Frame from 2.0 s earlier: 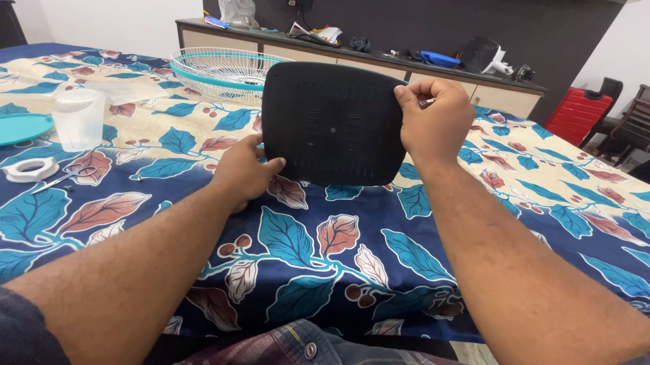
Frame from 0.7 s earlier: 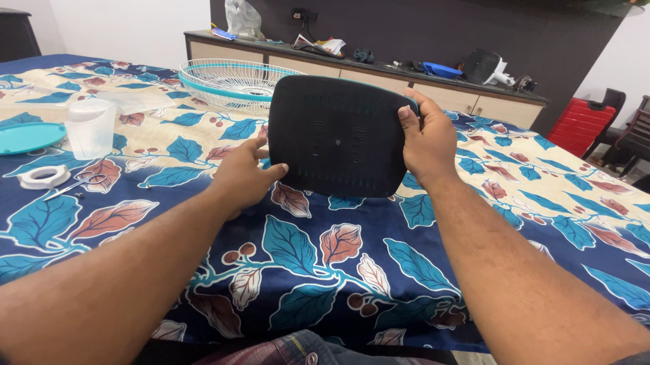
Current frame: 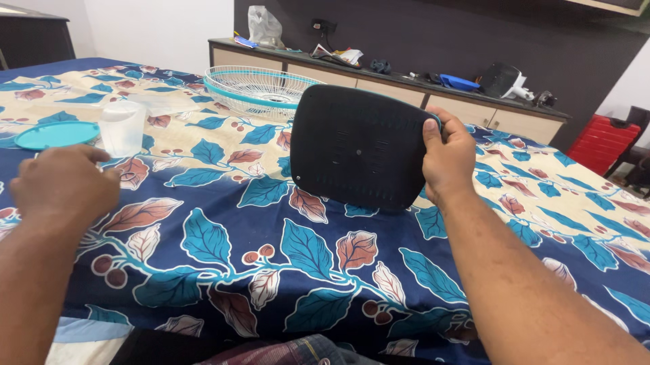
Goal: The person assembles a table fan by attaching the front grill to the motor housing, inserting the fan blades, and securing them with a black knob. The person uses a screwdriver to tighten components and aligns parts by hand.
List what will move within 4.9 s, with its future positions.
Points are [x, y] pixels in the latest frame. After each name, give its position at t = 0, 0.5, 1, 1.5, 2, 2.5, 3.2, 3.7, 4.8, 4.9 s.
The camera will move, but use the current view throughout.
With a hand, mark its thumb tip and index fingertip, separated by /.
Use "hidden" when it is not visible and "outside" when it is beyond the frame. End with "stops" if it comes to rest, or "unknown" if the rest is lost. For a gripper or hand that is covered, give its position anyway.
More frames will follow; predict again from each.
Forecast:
teal table fan body with white motor: [360, 149] [364, 147] [363, 144] [371, 138] [371, 138] [376, 141] [378, 141] [393, 145] [393, 145] [399, 150]
yellow screwdriver: hidden [32, 165] [214, 169] [376, 183] [421, 154] [428, 140] [433, 136] [436, 136] [463, 155] [471, 144]
left hand: [112, 173]/[97, 160] [59, 167]/[49, 165] [197, 178]/[202, 184] [381, 180]/[381, 187] [413, 161]/[420, 165] [422, 149]/[428, 157] [429, 146]/[438, 170] [443, 141]/[448, 167] [377, 126]/[323, 84] [354, 135]/[309, 107]
right hand: [428, 122]/[424, 110] [416, 153]/[428, 146] [418, 158]/[423, 167] [386, 178]/[378, 190] [452, 133]/[463, 109] [443, 127]/[439, 107] [448, 129]/[452, 116] [440, 119]/[430, 135] [458, 146]/[451, 153] [466, 143]/[462, 153]

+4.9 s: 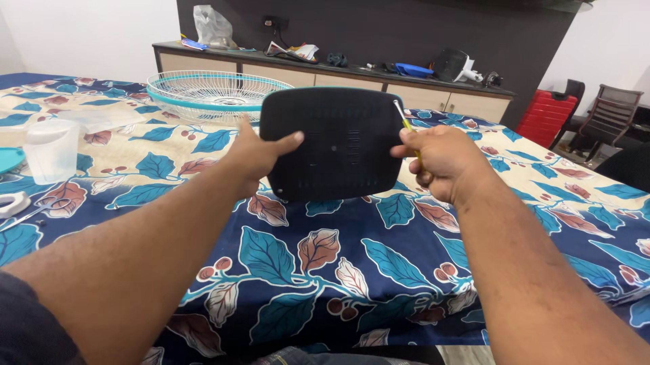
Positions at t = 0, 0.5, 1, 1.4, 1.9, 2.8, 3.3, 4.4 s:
teal table fan body with white motor: [332, 145] [353, 146] [349, 149] [343, 145] stops
yellow screwdriver: [409, 132] [431, 123] [432, 120] [424, 112] [421, 117] [419, 121] [420, 117] [419, 114]
left hand: [296, 133]/[249, 109] [306, 160]/[296, 121] [302, 163]/[294, 128] [297, 162]/[289, 127] stops
right hand: [404, 131]/[403, 141] [433, 121]/[433, 141] [435, 116]/[448, 130] [425, 115]/[434, 119] [420, 121]/[424, 124] [422, 110]/[419, 125] [420, 118]/[430, 126] [415, 125]/[424, 124]

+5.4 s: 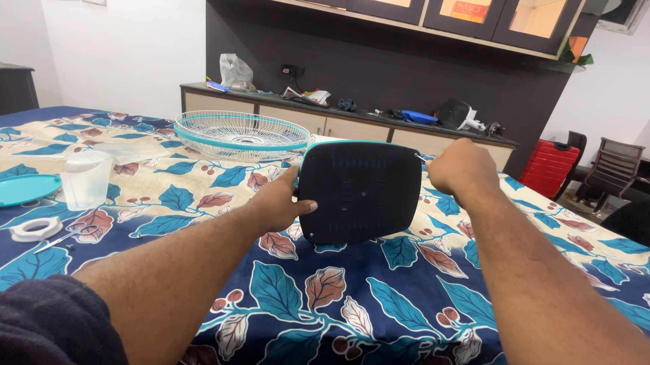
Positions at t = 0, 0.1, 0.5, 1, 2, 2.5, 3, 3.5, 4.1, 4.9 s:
teal table fan body with white motor: [360, 192] [359, 192] [360, 192] [362, 191] [366, 182] [394, 173] [404, 172] [404, 172] [411, 168] [414, 180]
yellow screwdriver: [428, 162] [427, 164] [428, 169] [427, 177] [389, 193] [438, 179] [349, 176] [351, 144] [366, 144] [357, 155]
left hand: [313, 207]/[305, 173] [313, 207]/[305, 174] [313, 207]/[304, 172] [312, 211]/[302, 174] [310, 229]/[303, 185] [365, 256]/[390, 217] [274, 204]/[276, 191] [233, 214]/[229, 206] [234, 214]/[228, 206] [242, 209]/[219, 181]
right hand: [431, 167]/[441, 172] [429, 166]/[432, 176] [435, 163]/[417, 173] [424, 159]/[421, 183] [358, 196]/[380, 204] [390, 190]/[435, 183] [329, 192]/[350, 167] [335, 169]/[354, 148] [357, 178]/[376, 147] [348, 186]/[359, 166]

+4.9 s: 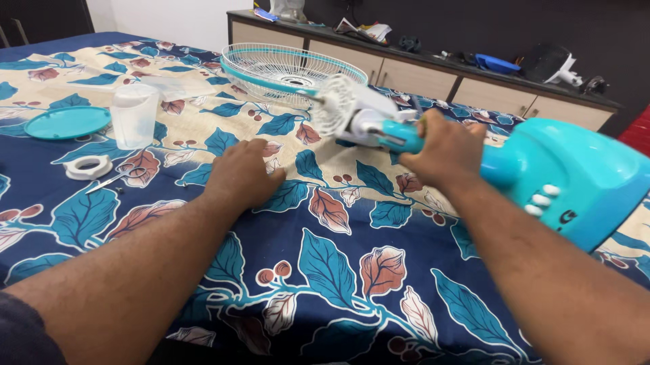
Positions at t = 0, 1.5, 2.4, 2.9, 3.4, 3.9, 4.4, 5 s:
teal table fan body with white motor: [493, 164] [482, 176] [482, 175] [481, 173] [484, 175] [489, 173] [483, 167] [474, 170]
yellow screwdriver: [420, 124] [419, 165] [398, 165] [387, 172] [397, 173] [430, 162] [413, 166] [378, 183]
left hand: [284, 173]/[262, 140] [293, 166]/[274, 179] [304, 182]/[292, 182] [319, 177]/[298, 180] [303, 182]/[290, 180] [306, 191]/[303, 182] [322, 186]/[310, 177] [328, 174]/[303, 156]
right hand: [404, 159]/[421, 137] [408, 180]/[426, 146] [395, 178]/[403, 160] [380, 186]/[387, 166] [391, 182]/[399, 170] [412, 180]/[435, 165] [402, 182]/[417, 169] [367, 194]/[378, 182]

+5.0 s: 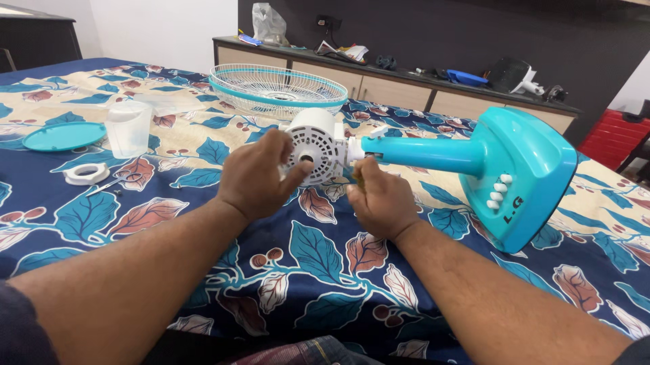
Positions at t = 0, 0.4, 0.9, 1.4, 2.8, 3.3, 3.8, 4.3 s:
teal table fan body with white motor: [447, 155] [447, 155] [447, 155] [447, 155] [447, 155] [436, 135] [434, 126] [439, 131]
yellow screwdriver: [359, 174] [342, 188] [178, 132] [167, 174] [220, 179] stops
white wire fan grill with teal rim: [278, 90] [278, 90] [278, 90] [278, 90] [278, 90] [278, 90] [278, 90] [314, 84]
left hand: [313, 165]/[290, 151] [322, 189]/[322, 185] [161, 153]/[165, 155] [156, 185]/[144, 178] [111, 166]/[101, 149] [216, 97]/[215, 106] [249, 60]/[246, 90] [254, 82]/[256, 100]
right hand: [349, 183]/[358, 172] [327, 193]/[339, 178] [344, 199]/[355, 188] [343, 203]/[355, 203] [245, 189]/[252, 177] [328, 135]/[333, 160] [347, 131]/[345, 153] [353, 135]/[352, 160]

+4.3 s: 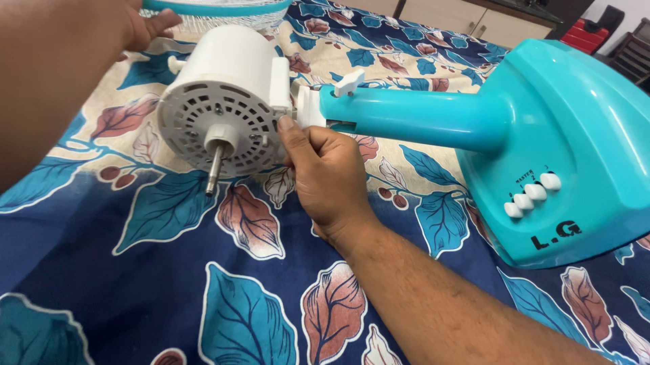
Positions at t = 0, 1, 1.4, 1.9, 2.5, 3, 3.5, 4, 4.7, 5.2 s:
teal table fan body with white motor: [447, 120] [504, 152] [518, 171] [490, 216] [487, 200] [505, 173] [486, 151] [461, 180] stops
white wire fan grill with teal rim: [215, 10] outside outside outside outside outside outside outside outside outside
left hand: outside/[161, 32] outside/[9, 92] outside [56, 162]/[69, 151] [263, 199]/[234, 186] [265, 175]/[262, 157] [289, 141]/[281, 134] [134, 140]/[148, 137] [19, 112]/[53, 127] outside/[9, 144]
right hand: [287, 122]/[288, 167] [336, 144]/[338, 172] [357, 134]/[358, 168] outside [565, 255]/[613, 239] [605, 232]/outside [572, 198]/[630, 186] [482, 162]/[566, 132] [322, 181]/[333, 182] [324, 180]/[332, 184]

